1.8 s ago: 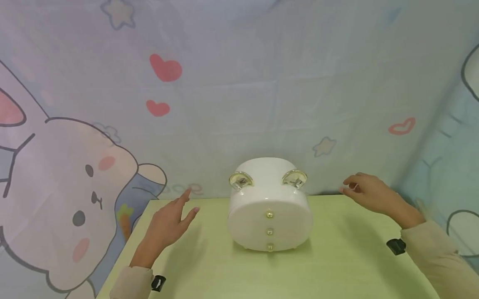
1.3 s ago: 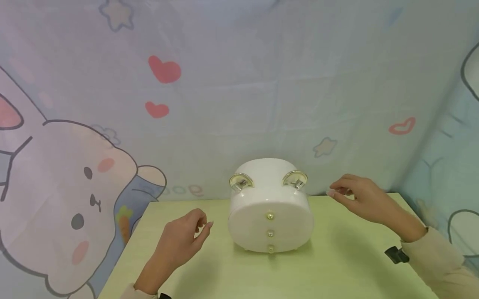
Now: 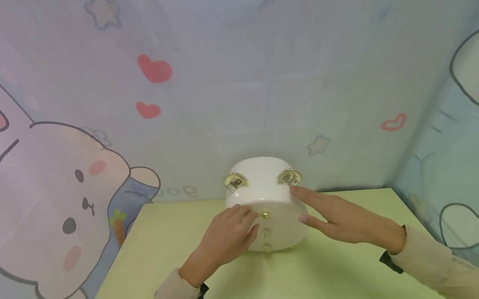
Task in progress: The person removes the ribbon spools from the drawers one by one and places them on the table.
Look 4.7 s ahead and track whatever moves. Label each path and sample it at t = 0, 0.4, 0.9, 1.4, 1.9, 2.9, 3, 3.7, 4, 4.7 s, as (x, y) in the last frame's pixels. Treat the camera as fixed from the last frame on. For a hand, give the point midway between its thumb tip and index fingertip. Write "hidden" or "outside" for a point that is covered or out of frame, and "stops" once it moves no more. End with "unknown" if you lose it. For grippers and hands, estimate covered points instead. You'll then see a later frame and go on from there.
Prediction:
white top drawer with gold knob: (266, 213) (266, 213) (266, 213) (266, 212) (266, 213) (267, 214) (267, 216) (269, 228) (270, 234) (272, 250)
left hand: (253, 218) (259, 218) (261, 215) (262, 213) (261, 211) (263, 212) (263, 214) (265, 230) (265, 236) (270, 253)
right hand: (291, 201) (282, 204) (281, 204) (282, 205) (281, 206) (282, 207) (282, 208) (282, 203) (283, 199) unknown

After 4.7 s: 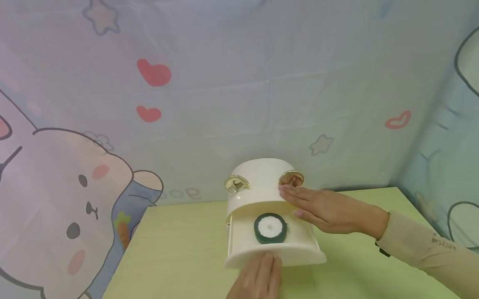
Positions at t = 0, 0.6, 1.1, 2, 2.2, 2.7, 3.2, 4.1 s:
white top drawer with gold knob: (275, 252) (276, 267) (274, 269) (273, 265) stops
left hand: (273, 256) (281, 279) (279, 281) (275, 277) (274, 274) (274, 280) (259, 245) (263, 234)

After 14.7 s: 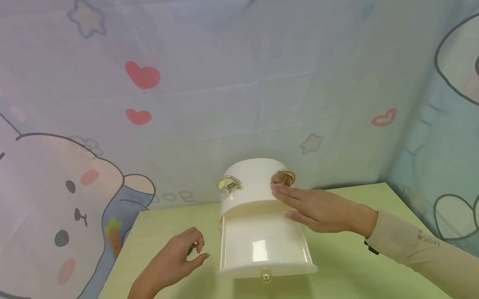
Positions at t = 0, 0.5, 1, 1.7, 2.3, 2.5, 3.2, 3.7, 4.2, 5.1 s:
white top drawer with gold knob: (266, 264) (266, 264) (266, 264) (266, 264) (266, 264) (266, 264) (266, 264) (267, 264) (265, 259) (263, 233)
left hand: (205, 247) (215, 271) (237, 293) (260, 286) (272, 278) (270, 274) (274, 276) (275, 275) (273, 274) (258, 235)

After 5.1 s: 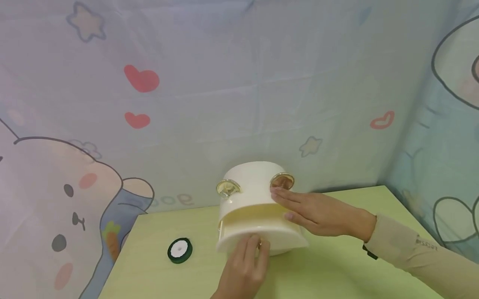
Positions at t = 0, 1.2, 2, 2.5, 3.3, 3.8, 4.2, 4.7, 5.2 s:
white top drawer with gold knob: (262, 237) (259, 221) stops
left hand: (258, 238) (259, 222) (259, 218) (260, 224) (260, 236) stops

